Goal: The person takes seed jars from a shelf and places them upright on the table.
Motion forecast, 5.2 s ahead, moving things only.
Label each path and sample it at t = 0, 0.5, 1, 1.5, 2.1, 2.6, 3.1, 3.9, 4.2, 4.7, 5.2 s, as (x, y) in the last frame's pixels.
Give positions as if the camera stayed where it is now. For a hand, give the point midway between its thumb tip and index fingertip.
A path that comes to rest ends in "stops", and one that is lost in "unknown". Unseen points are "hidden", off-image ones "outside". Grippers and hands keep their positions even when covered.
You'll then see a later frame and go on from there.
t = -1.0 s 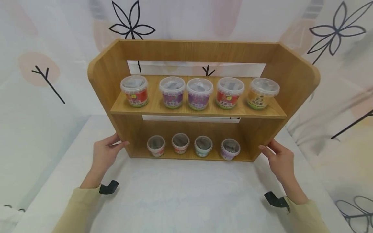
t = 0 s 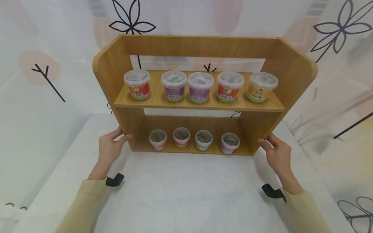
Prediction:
yellow-label seed jar: (261, 87) (261, 87) (261, 87) (261, 87) (261, 87) (261, 87) (261, 87) (261, 87) (260, 87) (262, 89) (268, 94)
left hand: (132, 129) (133, 129) (133, 129) (132, 128) (126, 114) (126, 111) stops
right hand: (267, 134) (267, 134) (268, 134) (268, 134) (283, 127) (298, 108) (285, 95) (273, 82) (272, 82) (273, 84) (279, 91)

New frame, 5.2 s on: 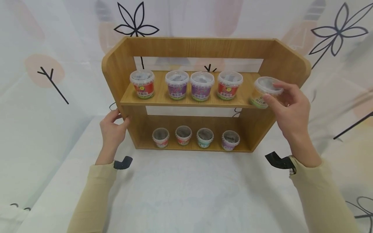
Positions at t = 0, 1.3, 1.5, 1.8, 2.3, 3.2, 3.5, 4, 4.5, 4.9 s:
yellow-label seed jar: (266, 92) (234, 124) (225, 128) (211, 136) (189, 145) (163, 160) (156, 161) (154, 164) stops
right hand: (276, 89) (243, 123) (235, 125) (219, 134) (196, 145) (169, 160) (163, 161) (159, 163) (162, 162) (171, 152)

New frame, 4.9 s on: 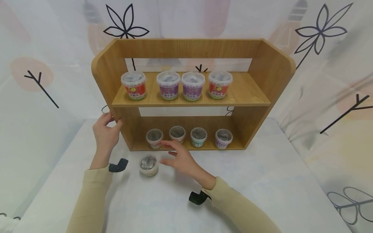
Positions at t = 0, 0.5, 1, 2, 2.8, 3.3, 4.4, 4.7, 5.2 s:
red-label seed jar: (219, 85) (219, 85) (219, 85) (219, 85) (220, 85) (222, 85) (227, 97) (225, 104) (205, 124)
right hand: (165, 152) (184, 133) (211, 113) (235, 79) (230, 82) (233, 82) (240, 97) (237, 106) (217, 126)

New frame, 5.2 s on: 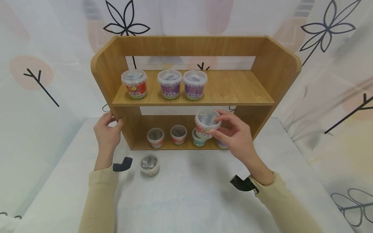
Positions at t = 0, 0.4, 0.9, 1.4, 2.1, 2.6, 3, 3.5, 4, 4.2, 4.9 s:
red-label seed jar: (207, 124) (197, 135) (186, 145) (178, 155) (174, 161) (174, 163) stops
right hand: (219, 126) (207, 137) (197, 150) (188, 159) (185, 166) (183, 167) (183, 164) (192, 147) (203, 128) (208, 120) (217, 88)

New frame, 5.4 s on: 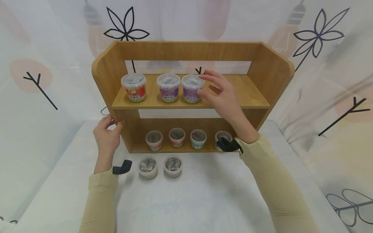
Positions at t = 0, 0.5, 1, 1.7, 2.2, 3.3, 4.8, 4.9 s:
purple-label seed jar: (192, 88) (193, 88) (194, 89) (199, 90) (204, 95) (201, 122) (199, 149) (200, 150)
right hand: (205, 85) (202, 87) (202, 87) (209, 89) (215, 96) (212, 124) (209, 151) (209, 153)

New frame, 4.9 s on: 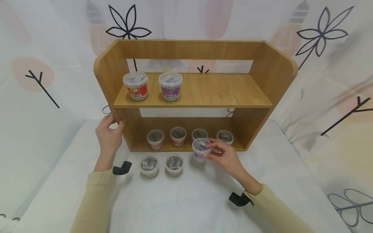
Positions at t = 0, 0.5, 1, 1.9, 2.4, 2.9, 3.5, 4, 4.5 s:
purple-label seed jar: (201, 150) (200, 155) (200, 159) stops
right hand: (211, 153) (210, 159) (209, 165) (211, 158) (214, 142) (212, 126) (205, 107) (196, 93) (184, 88)

